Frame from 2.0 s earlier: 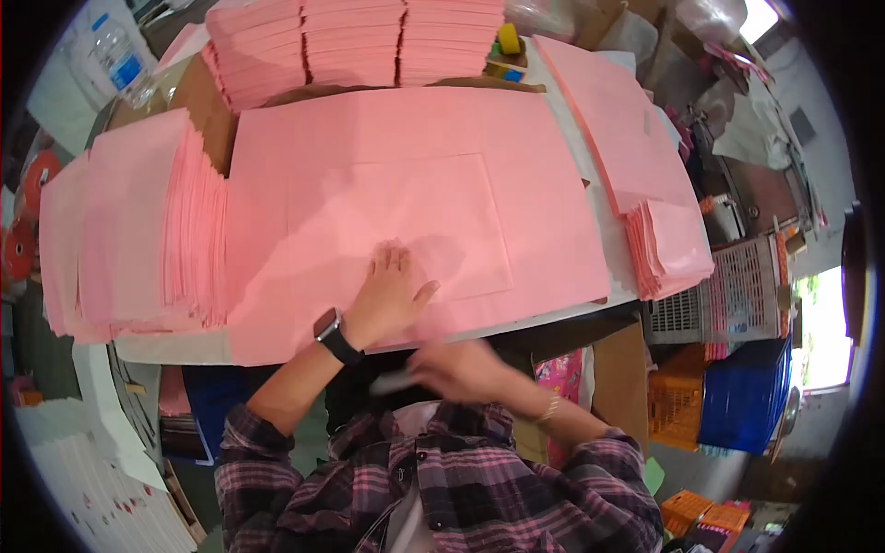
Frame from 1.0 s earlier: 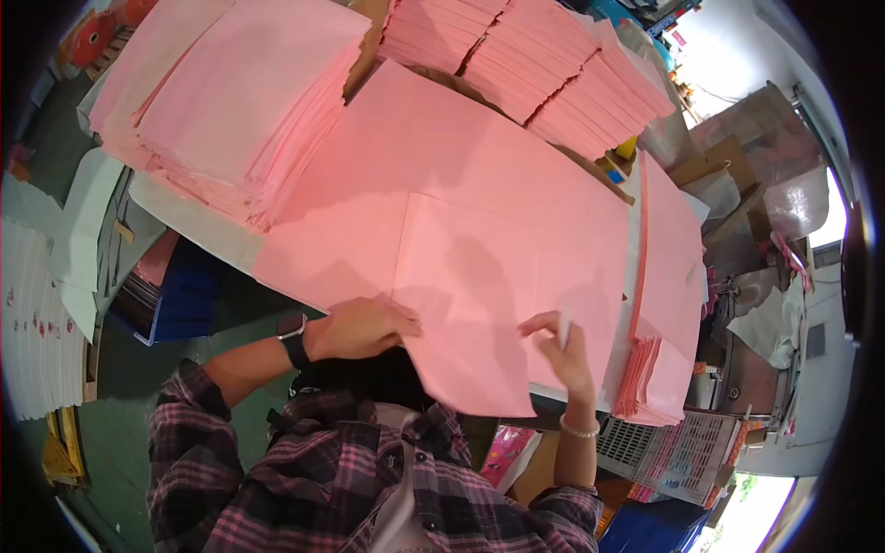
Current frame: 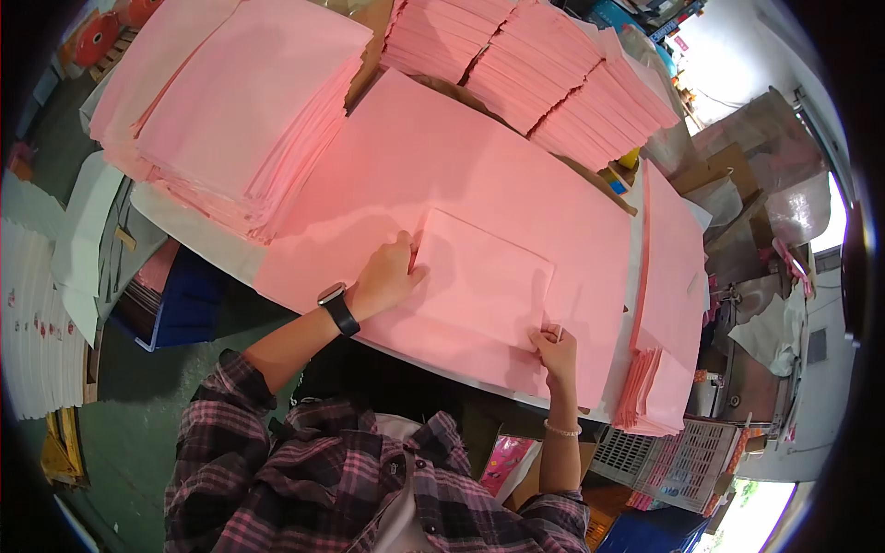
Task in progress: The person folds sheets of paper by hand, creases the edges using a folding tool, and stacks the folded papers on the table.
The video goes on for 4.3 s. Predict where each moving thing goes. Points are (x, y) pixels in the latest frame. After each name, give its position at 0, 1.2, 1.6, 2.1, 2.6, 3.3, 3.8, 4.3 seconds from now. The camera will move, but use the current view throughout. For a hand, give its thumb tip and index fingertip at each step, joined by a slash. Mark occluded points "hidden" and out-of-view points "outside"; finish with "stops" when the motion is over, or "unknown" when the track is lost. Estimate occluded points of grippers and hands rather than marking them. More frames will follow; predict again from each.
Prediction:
white folding tool: (559, 329) hidden (422, 321) (531, 332) (471, 329) (496, 322) (525, 339) (528, 352)
pink paper sheet: (481, 276) (479, 279) (480, 279) (481, 283) (477, 269) (425, 311) (263, 93) (261, 89)
left hand: (426, 269)/(408, 250) (410, 261)/(436, 227) (396, 305)/(437, 230) (437, 300)/(449, 240) (440, 309)/(444, 316) (399, 292)/(397, 286) (224, 25)/(229, 11) (219, 43)/(221, 18)
right hand: (531, 328)/(534, 330) (443, 294)/(441, 287) (418, 327)/(424, 327) (544, 355)/(557, 344) (484, 342)/(485, 316) (459, 334)/(468, 327) (496, 341)/(500, 338) (504, 349)/(505, 347)

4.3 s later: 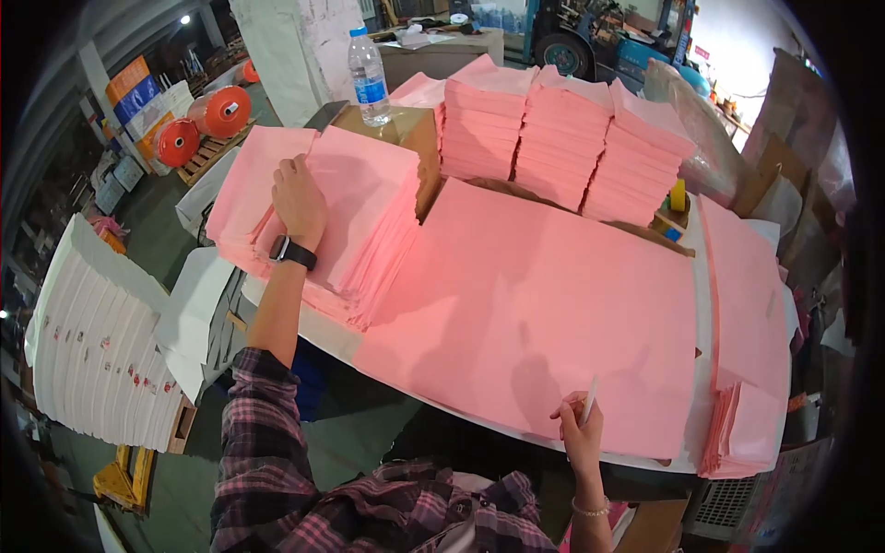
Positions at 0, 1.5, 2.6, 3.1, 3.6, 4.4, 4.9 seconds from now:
white folding tool: (588, 404) (669, 486) (659, 453) (642, 476) (668, 446) hidden hidden
pink paper sheet: (536, 315) (536, 315) (544, 326) (544, 326) (548, 326) (549, 311) (503, 309)
left hand: (306, 177)/(303, 158) (608, 455)/(632, 415) (630, 452)/(645, 420) (633, 451)/(656, 417) (630, 452)/(654, 420) (412, 337)/(414, 305) (402, 316)/(409, 287)
right hand: (565, 404)/(566, 402) (668, 480)/(666, 476) (654, 448)/(680, 443) (678, 448)/(674, 445) (667, 439)/(662, 448) (502, 396)/(502, 385) (410, 373)/(410, 360)

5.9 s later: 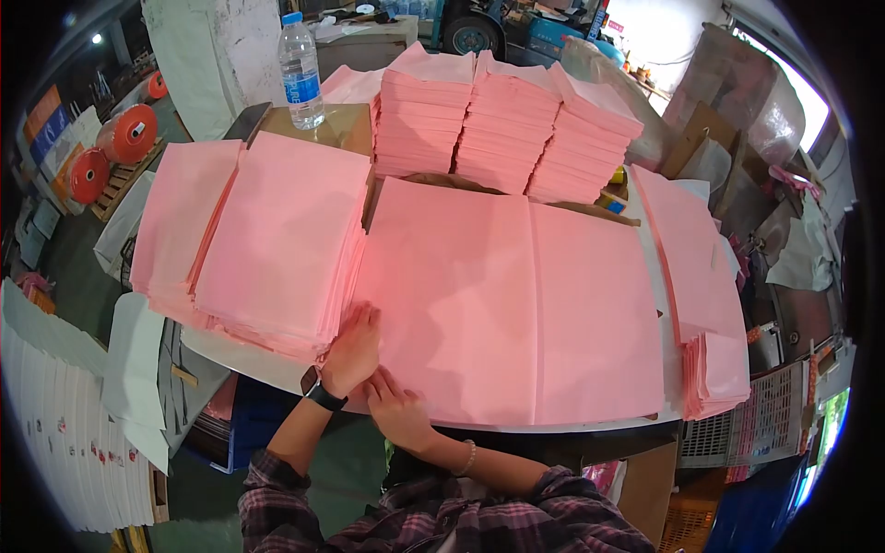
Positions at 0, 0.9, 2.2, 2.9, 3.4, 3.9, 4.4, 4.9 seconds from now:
white folding tool: hidden hidden (537, 434) (578, 392) (600, 365) (602, 357) (603, 357) hidden
pink paper sheet: (449, 304) (455, 286) (466, 315) (516, 321) (514, 316) (511, 317) (522, 314) (523, 314)
left hand: (376, 340)/(375, 313) (395, 329)/(379, 307) (408, 332)/(401, 307) (404, 312)/(413, 312) (417, 323)/(414, 322) (415, 322)/(410, 322) (439, 301)/(433, 297) (521, 364)/(516, 334)
right hand: (374, 402)/(371, 384) (543, 204)/(542, 200) (550, 433)/(539, 419) (609, 280)/(595, 288) (579, 374)/(582, 370) (581, 366)/(584, 369) (581, 363)/(584, 367) (598, 360)/(597, 366)

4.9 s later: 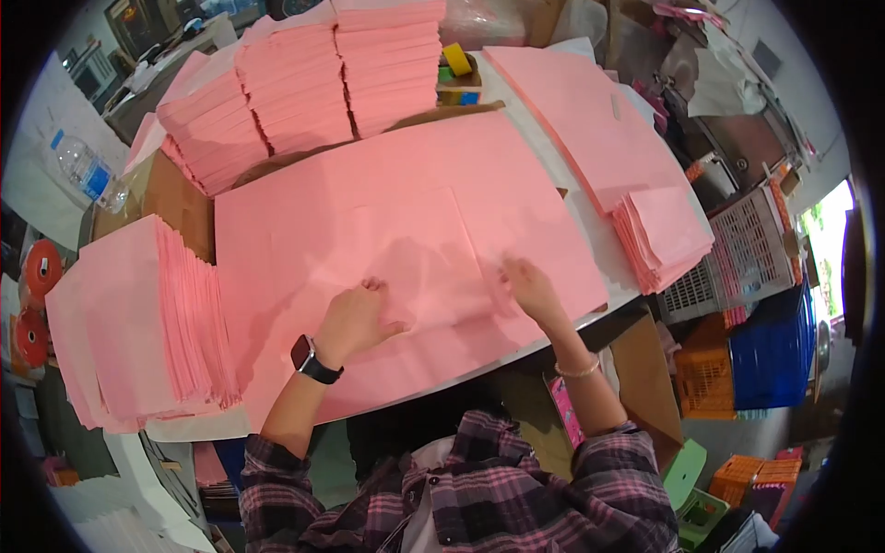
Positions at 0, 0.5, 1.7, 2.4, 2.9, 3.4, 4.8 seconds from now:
white folding tool: hidden hidden (461, 328) (460, 311) (480, 243) (472, 232) (370, 345)
pink paper sheet: (380, 270) (377, 269) (377, 273) (418, 307) (398, 262) (393, 263) (390, 274)
left hand: (398, 326)/(381, 294) (401, 329)/(381, 284) (424, 325)/(380, 287) (379, 392)/(383, 372) (329, 317)/(335, 344) (326, 318)/(334, 341) (342, 362)/(309, 294)
right hand: (495, 279)/(499, 285) (488, 314)/(490, 312) (488, 332)/(473, 317) (447, 348)/(434, 338) (459, 272)/(460, 266) (447, 259)/(453, 252) (380, 344)/(383, 340)

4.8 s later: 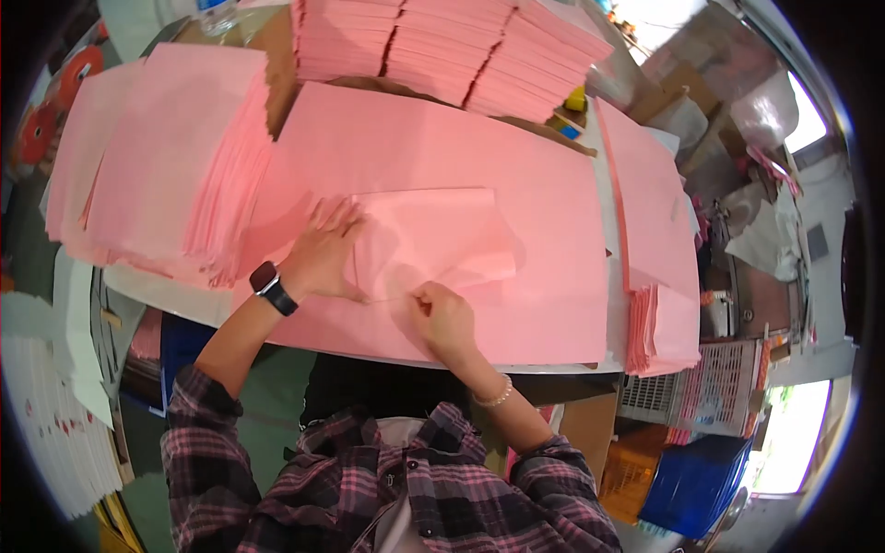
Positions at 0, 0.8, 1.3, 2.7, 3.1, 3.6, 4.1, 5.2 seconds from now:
white folding tool: (401, 296) (425, 305) (481, 325) (469, 325) (597, 370) (600, 391) hidden (591, 363)
pink paper sheet: (431, 242) (420, 259) (117, 151) (166, 144) stops
pink paper sheet: (436, 159) (436, 159) (436, 159) (436, 159) (436, 159) (436, 159) (488, 249) (487, 255)
left hand: (362, 299)/(366, 218) (390, 307)/(400, 312) (26, 193)/(29, 179) (62, 147)/(54, 139) (177, 289)/(152, 228) (550, 372)/(569, 342) (555, 362)/(570, 334) (561, 365)/(575, 332)
right hand: (412, 300)/(415, 298) (440, 330)/(434, 301) (436, 341)/(438, 329) (444, 336)/(447, 332) (587, 365)/(588, 355) (598, 387)/(601, 385) (585, 364)/(606, 355) (592, 355)/(607, 351)

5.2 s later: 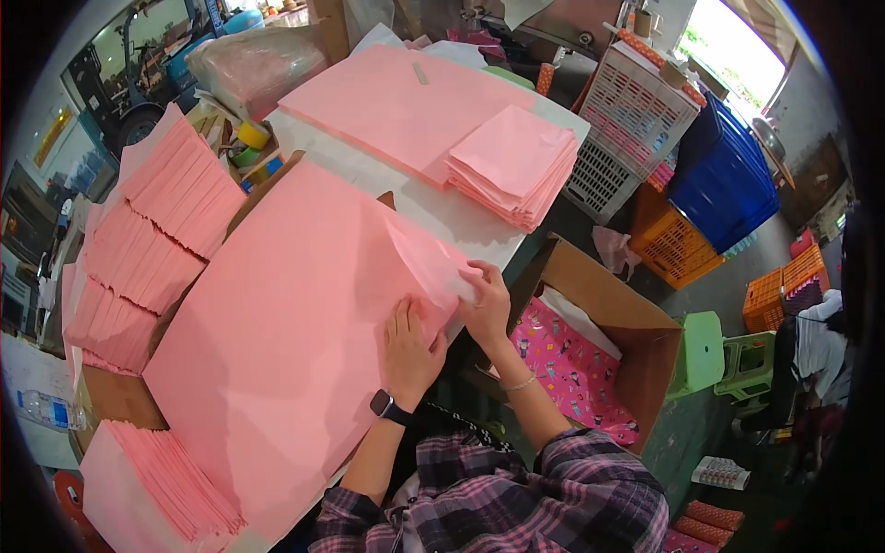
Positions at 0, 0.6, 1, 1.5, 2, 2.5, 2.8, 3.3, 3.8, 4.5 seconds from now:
white folding tool: (467, 290) (472, 275) (346, 386) hidden hidden hidden hidden (284, 548) (218, 369) hidden
pink paper sheet: (304, 339) (306, 336) (301, 334) (301, 333) (289, 353) (287, 355) (286, 358) (285, 364) (295, 380) (305, 399)
left hand: (440, 331)/(414, 300) (450, 336)/(429, 297) (265, 449)/(234, 427) (240, 482)/(215, 469) (226, 471)/(211, 462) (229, 472)/(214, 459) (237, 476)/(212, 463) (228, 475)/(211, 467) (224, 456)/(208, 464) (227, 458)/(207, 465)
right hand: (458, 286)/(469, 263) (457, 280)/(469, 276) (361, 368)/(347, 360) (303, 477)/(292, 470) (278, 513)/(265, 507) (272, 519)/(260, 512) (271, 522)/(258, 514) (282, 540)/(269, 522) (221, 371)/(227, 355) (212, 293)/(213, 291)

